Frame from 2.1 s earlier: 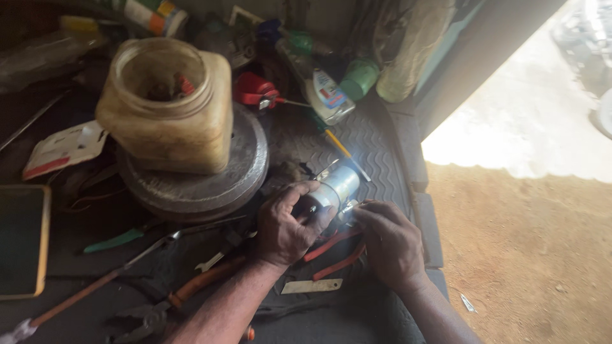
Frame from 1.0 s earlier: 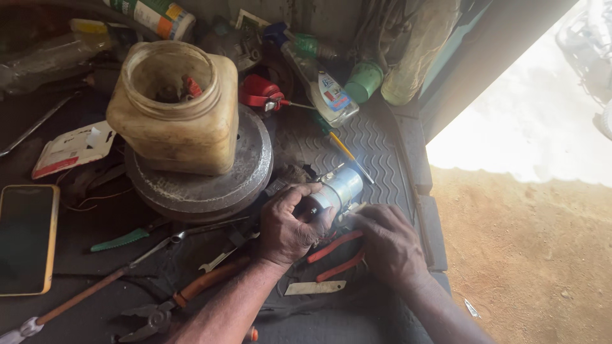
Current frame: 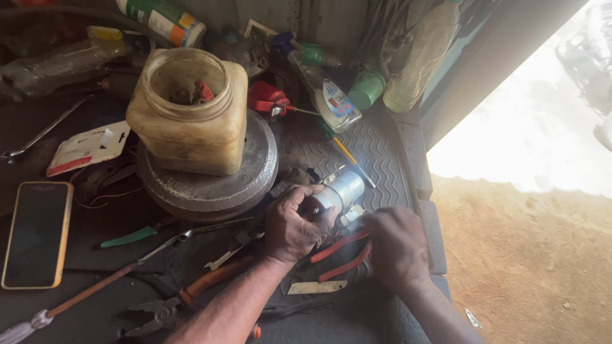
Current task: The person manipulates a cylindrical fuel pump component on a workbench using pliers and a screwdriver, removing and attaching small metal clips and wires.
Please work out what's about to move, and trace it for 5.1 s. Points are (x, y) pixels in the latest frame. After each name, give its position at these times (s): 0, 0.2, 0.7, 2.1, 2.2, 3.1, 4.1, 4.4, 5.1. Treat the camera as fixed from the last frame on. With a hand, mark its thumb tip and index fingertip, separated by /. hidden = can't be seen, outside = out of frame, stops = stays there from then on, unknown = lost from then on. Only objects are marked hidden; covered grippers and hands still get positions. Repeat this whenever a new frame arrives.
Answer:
red-handled pliers: (352, 250) (352, 250) (352, 250) (350, 257) (349, 257) (387, 171) stops
right hand: (375, 233)/(363, 222) (374, 231)/(365, 217) (364, 228)/(355, 218) (371, 271)/(369, 259) (369, 275)/(364, 264) (410, 186)/(411, 185) (358, 219)/(357, 211) (363, 218)/(362, 211) (364, 212)/(361, 210)

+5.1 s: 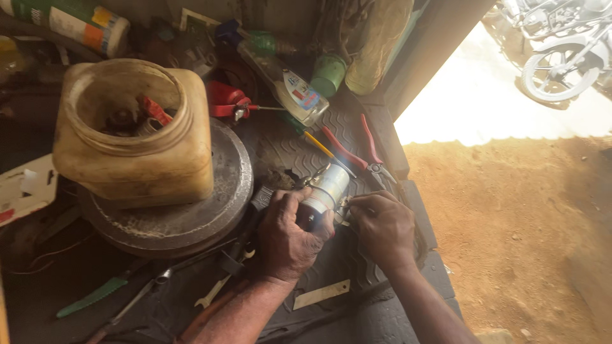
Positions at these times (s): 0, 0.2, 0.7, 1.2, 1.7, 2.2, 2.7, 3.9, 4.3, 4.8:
small folded piece of sandpaper: (348, 204) (347, 207) (345, 213) (344, 214) (341, 215) (342, 219) (346, 217) (342, 224) (343, 209) (361, 255)
right hand: (358, 212)/(355, 210) (356, 215)/(353, 210) (351, 211)/(349, 206) (346, 218)/(347, 215) (347, 217)/(345, 216) (348, 220)/(345, 217) (357, 218)/(351, 213) (351, 220)/(348, 216) (351, 218)/(343, 217) (373, 264)/(370, 258)

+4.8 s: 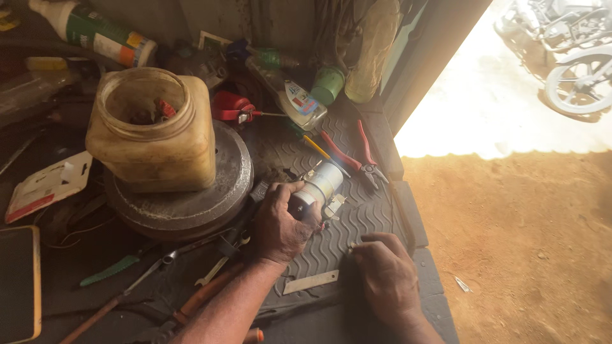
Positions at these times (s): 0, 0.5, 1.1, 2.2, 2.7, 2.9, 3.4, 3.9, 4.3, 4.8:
silver cylindrical pump component with bracket: (318, 188) (326, 191) (332, 191) (337, 224) (332, 220) (342, 218) (336, 212) (330, 209) stops
small folded piece of sandpaper: (351, 248) (360, 248) (368, 243) (357, 250) (385, 248) (381, 248) (370, 252) (350, 223) hidden hidden
left hand: (317, 203)/(299, 187) (339, 213)/(308, 185) (303, 175)/(315, 197) (354, 207)/(327, 210) (355, 190)/(314, 171) (365, 225)/(319, 178) (340, 196)/(329, 170) (334, 193)/(325, 172) stops
right hand: (362, 257)/(359, 251) (371, 255)/(369, 250) (382, 244)/(378, 239) (367, 255)/(363, 256) (398, 255)/(392, 245) (393, 256)/(390, 250) (377, 261)/(378, 253) (361, 231)/(355, 225) (361, 222)/(355, 218) (358, 225)/(355, 223)

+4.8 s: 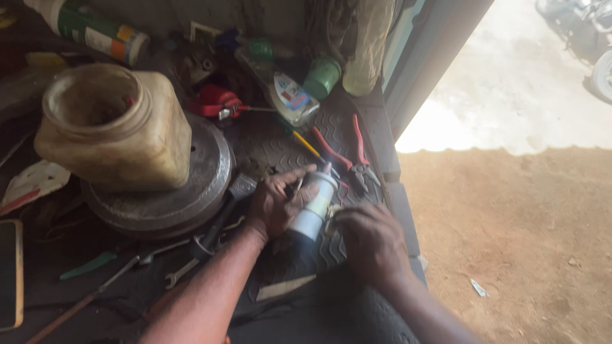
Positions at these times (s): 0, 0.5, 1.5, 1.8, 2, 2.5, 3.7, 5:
flat metal blade: (287, 287) (287, 287) (287, 287) (269, 303) (292, 278) (346, 219) (338, 216) (334, 230)
right hand: (342, 221)/(338, 219) (346, 227)/(339, 224) (297, 287)/(287, 277) (287, 307)/(280, 298) (286, 300)/(287, 291) (354, 232)/(356, 219) (347, 221)/(346, 219) (343, 231)/(338, 231)

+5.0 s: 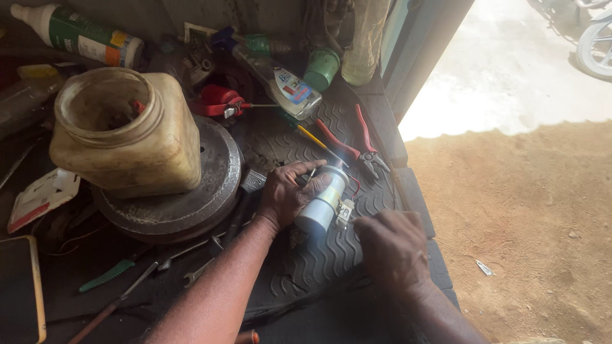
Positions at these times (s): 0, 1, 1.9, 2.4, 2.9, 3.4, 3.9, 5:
flat metal blade: (352, 223) (350, 225) (350, 217) (351, 219) (346, 225) (358, 207) (356, 208) (352, 206)
right hand: (361, 223)/(356, 223) (359, 229)/(357, 227) (358, 225)/(353, 224) (359, 224)/(355, 223) (359, 226)/(353, 224) (365, 215)/(360, 211) stops

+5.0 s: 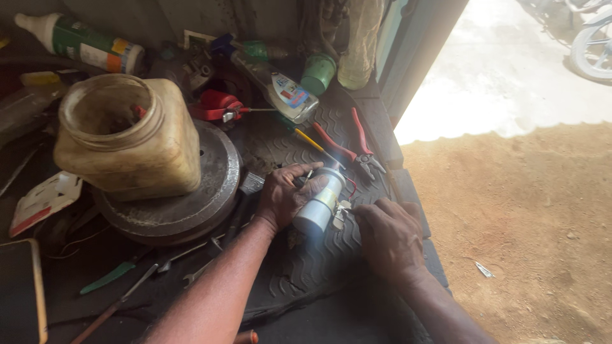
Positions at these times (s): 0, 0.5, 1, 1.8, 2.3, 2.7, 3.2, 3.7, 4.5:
silver cylindrical pump component with bracket: (319, 202) (316, 200) (318, 203) (322, 198) (321, 197) (325, 196) (323, 193) (326, 185) (327, 184)
flat metal blade: (349, 210) (350, 208) (355, 210) (357, 209) (358, 206) (360, 204) (362, 202) (359, 199) (359, 198)
left hand: (324, 183)/(318, 167) (322, 181)/(317, 169) (325, 181)/(319, 168) (327, 180)/(321, 166) (326, 181)/(322, 168) (341, 231)/(307, 164) (341, 222)/(308, 157) (347, 223)/(309, 158) (348, 224)/(309, 156)
right hand: (357, 217)/(355, 213) (358, 214)/(357, 213) (361, 217)/(360, 215) (363, 216)/(362, 214) (367, 218)/(361, 211) (364, 223)/(359, 217) (376, 212)/(372, 205) (363, 208)/(362, 205) (364, 208)/(361, 205)

